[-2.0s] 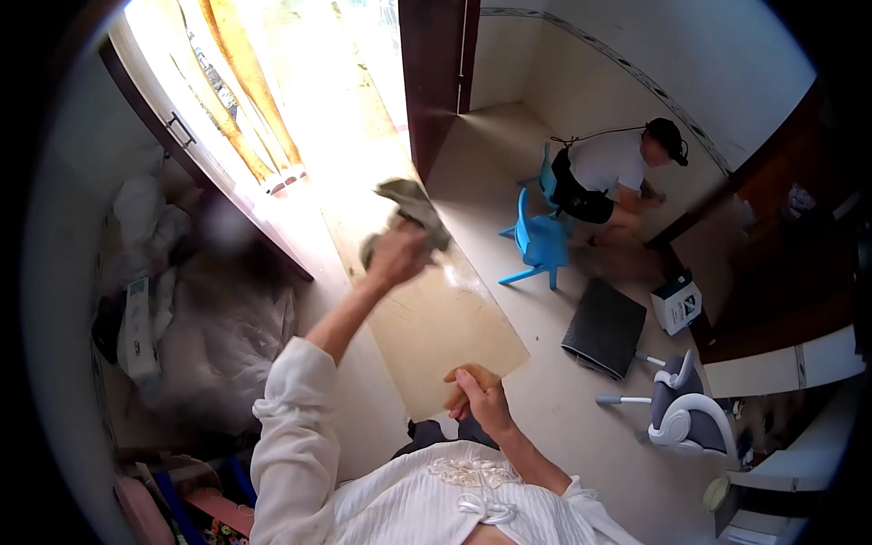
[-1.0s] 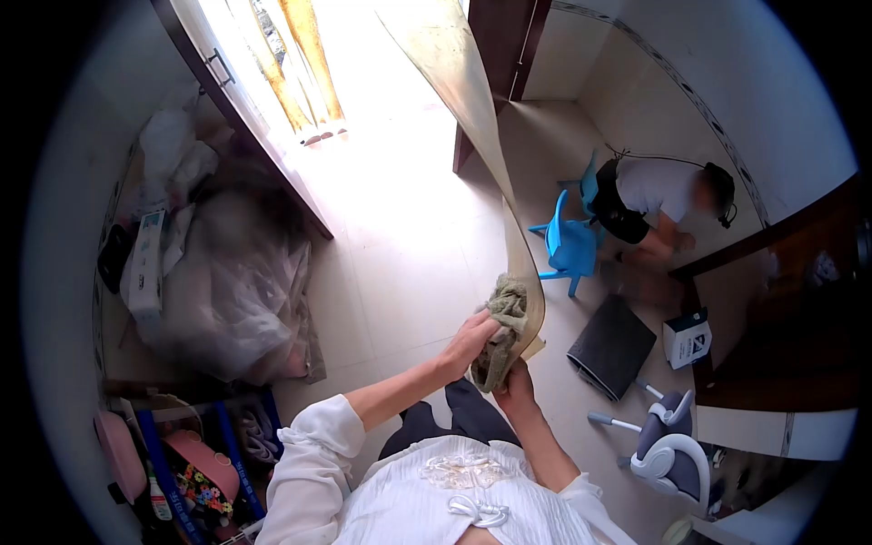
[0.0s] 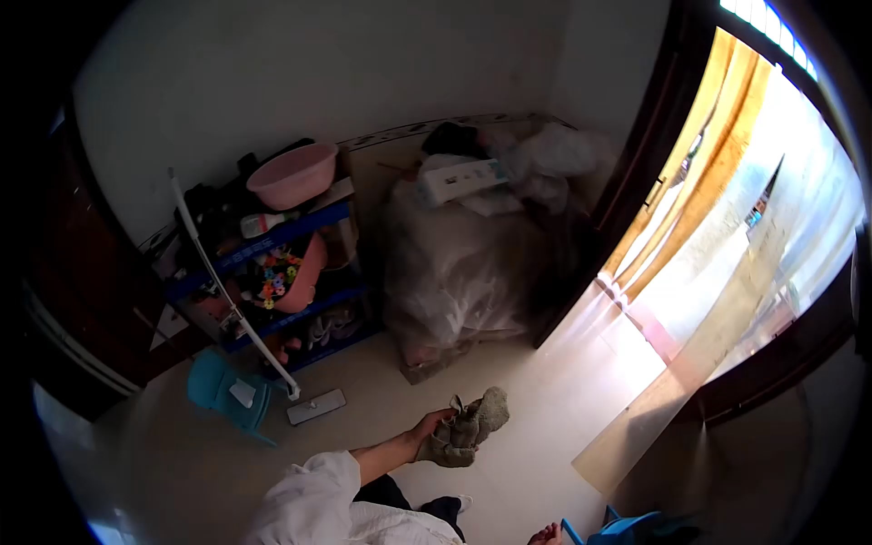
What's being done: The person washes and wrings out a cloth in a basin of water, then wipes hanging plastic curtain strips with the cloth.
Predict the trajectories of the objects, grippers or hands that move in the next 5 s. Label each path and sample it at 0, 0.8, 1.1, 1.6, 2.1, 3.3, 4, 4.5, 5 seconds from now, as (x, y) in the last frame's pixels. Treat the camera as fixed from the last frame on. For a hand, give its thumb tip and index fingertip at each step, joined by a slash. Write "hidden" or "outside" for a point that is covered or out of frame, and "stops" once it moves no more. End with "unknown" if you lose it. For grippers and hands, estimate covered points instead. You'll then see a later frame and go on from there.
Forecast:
olive green cloth: (465, 428) (285, 288) (266, 181) (285, 157) (298, 171) (296, 165) (301, 180) (286, 136) (293, 166)
left hand: (456, 414)/(475, 425) (248, 291)/(252, 281) (224, 178)/(230, 169) (257, 154)/(256, 155) (298, 191)/(300, 171) (298, 148)/(297, 149) (296, 191)/(302, 173) (286, 165)/(294, 160) (292, 180)/(293, 168)
right hand: (556, 526)/(551, 522) (327, 271)/(325, 273) (335, 149)/(332, 151) (305, 135)/(314, 138) (301, 145)/(310, 153) (302, 146)/(304, 154) (311, 178)/(311, 171) (288, 101)/(287, 104) (301, 144)/(306, 149)

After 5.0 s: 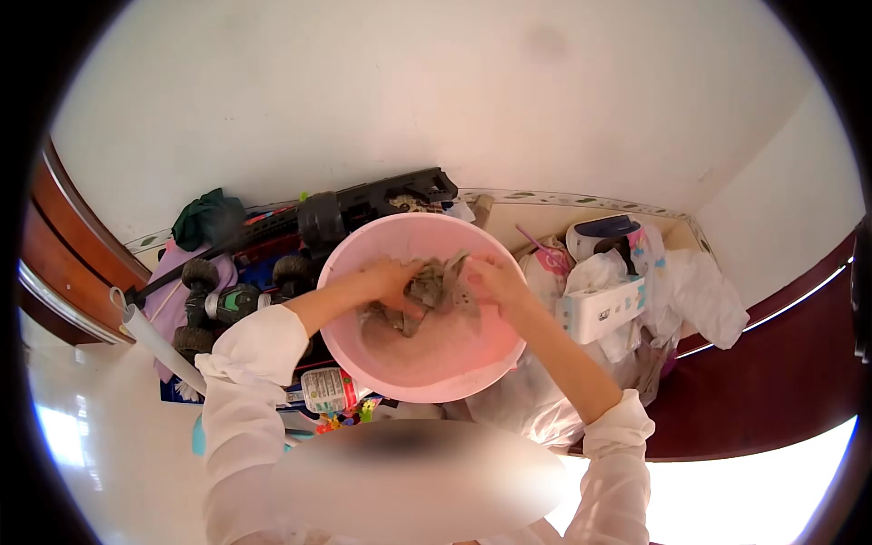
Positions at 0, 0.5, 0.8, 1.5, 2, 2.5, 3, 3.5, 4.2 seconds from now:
olive green cloth: (428, 287) (444, 297) (457, 291) (439, 270) (437, 274) (439, 241) (438, 257) (428, 288) (427, 294)
left hand: (418, 314)/(420, 269) (478, 276)/(478, 263) (474, 281)/(472, 246) (415, 288)/(422, 244) (423, 310)/(437, 255) (411, 254)/(428, 223) (421, 238)/(442, 229) (434, 245)/(449, 252) (442, 261)/(444, 257)
right hand: (467, 262)/(466, 263) (469, 247)/(440, 252) (465, 253)/(441, 253) (481, 242)/(491, 241) (445, 254)/(444, 243) (494, 252)/(487, 249) (466, 252)/(425, 251) (436, 258)/(419, 258) (407, 292)/(398, 296)

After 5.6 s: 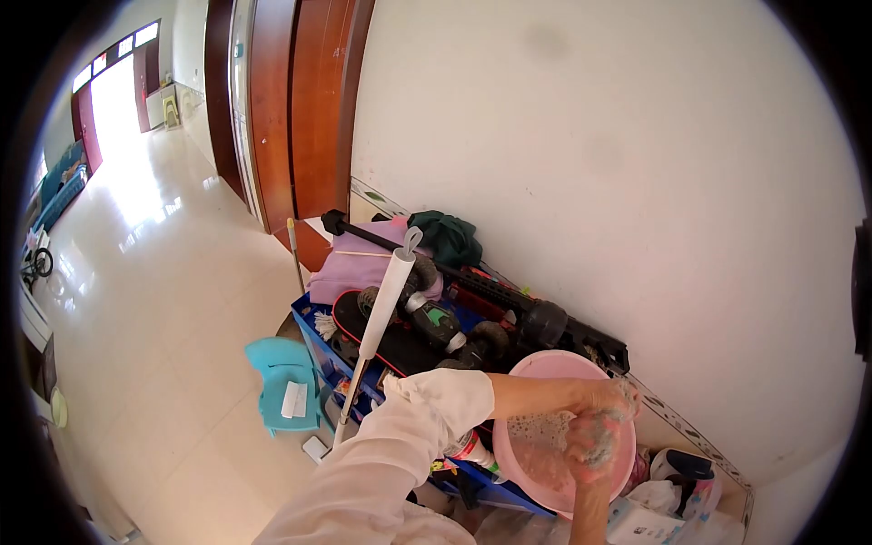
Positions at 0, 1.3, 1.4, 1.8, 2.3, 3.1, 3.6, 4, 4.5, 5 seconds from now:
olive green cloth: (604, 429) (564, 431) (574, 420) (595, 418) hidden hidden hidden hidden hidden hidden
left hand: (627, 415)/(636, 411) (603, 406)/(597, 410) (606, 402)/(602, 407) (611, 379)/(614, 380) unknown
right hand: (615, 418)/(596, 410) (557, 418)/(560, 417) (564, 417)/(571, 417) (621, 431)/(598, 424) outside unknown

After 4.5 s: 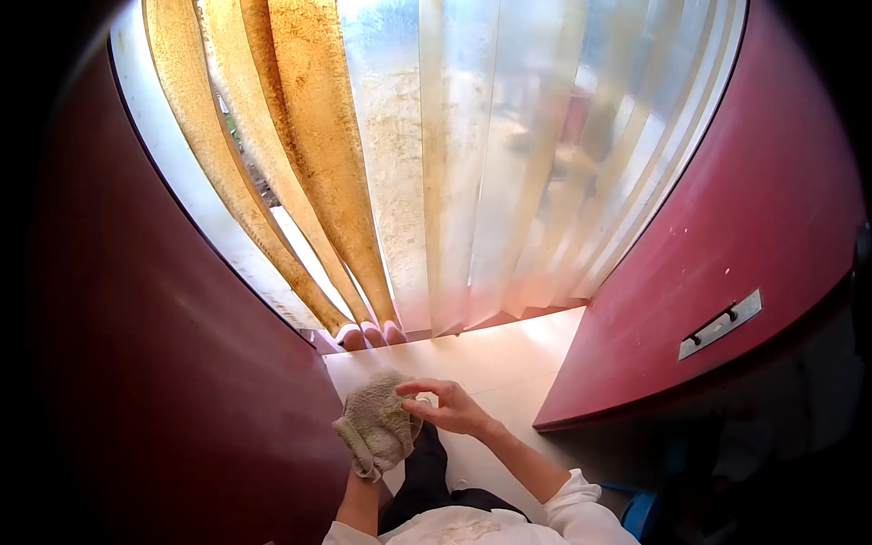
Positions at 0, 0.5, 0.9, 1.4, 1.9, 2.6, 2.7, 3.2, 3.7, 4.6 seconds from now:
olive green cloth: (377, 424) (351, 280) (327, 283) (407, 159) (526, 26) outside outside outside outside (404, 164)
translucent plastic curtain strip: (461, 163) (461, 163) (467, 128) (482, 94) (481, 94) (471, 62) (479, 55) (482, 33) (462, 51) (457, 71)
left hand: (371, 405)/(384, 395) (370, 264)/(374, 261) (331, 271)/(338, 270) (428, 143)/(435, 142) (507, 45)/(509, 41) outside outside outside outside (434, 178)/(436, 164)
right hand: (407, 404)/(399, 390) (460, 137)/(482, 142) (474, 126)/(477, 141) (506, 174)/(511, 190) (509, 167)/(515, 196) (495, 171)/(501, 199) (499, 169)/(503, 197) (503, 170)/(506, 194) (500, 158)/(508, 182) (514, 163)/(512, 168)

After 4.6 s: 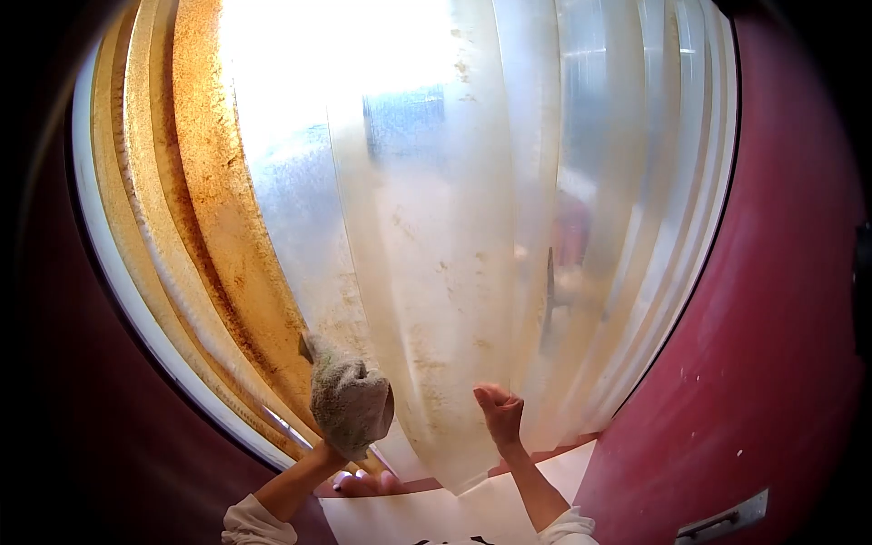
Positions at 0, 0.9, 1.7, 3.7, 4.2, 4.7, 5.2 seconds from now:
olive green cloth: (349, 398) (437, 66) hidden (468, 21) (478, 299) (477, 386) (446, 234)
translucent plastic curtain strip: (416, 252) (431, 223) hidden (470, 199) (453, 225) (436, 243) (434, 297)
left hand: (383, 413)/(385, 396) (462, 79)/(469, 62) unknown
right hand: (477, 389)/(476, 391) (453, 395)/(449, 390) unknown

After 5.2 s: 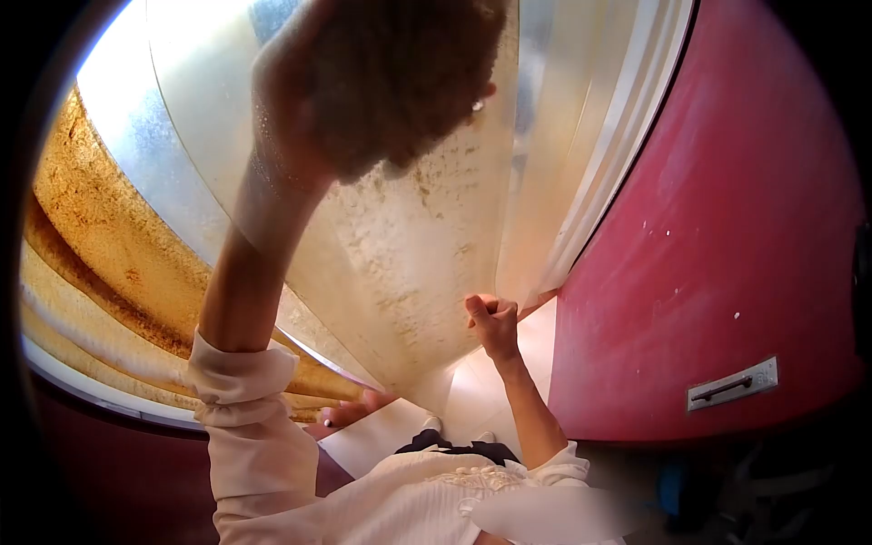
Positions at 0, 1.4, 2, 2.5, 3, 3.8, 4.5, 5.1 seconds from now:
olive green cloth: (402, 79) (427, 434) (375, 382) (384, 474) (335, 507) (447, 451) (369, 499) (444, 493)
translucent plastic curtain strip: (375, 184) (376, 235) (422, 283) (462, 321) (492, 384) (540, 375) (515, 375) (521, 393)
left hand: (458, 108)/(456, 57) (430, 422)/(426, 405) (420, 416)/(421, 384) (386, 495)/(384, 459) (225, 515)/(250, 478) (438, 450)/(433, 410) (359, 507)/(359, 460) (465, 493)/(448, 475)
right hand: (466, 295)/(481, 325) (483, 374)/(480, 379) (511, 410)/(503, 416) (512, 466)/(506, 467) (540, 504)/(533, 506) (567, 499)/(554, 502) (553, 504)/(542, 506) (572, 502)/(561, 507)

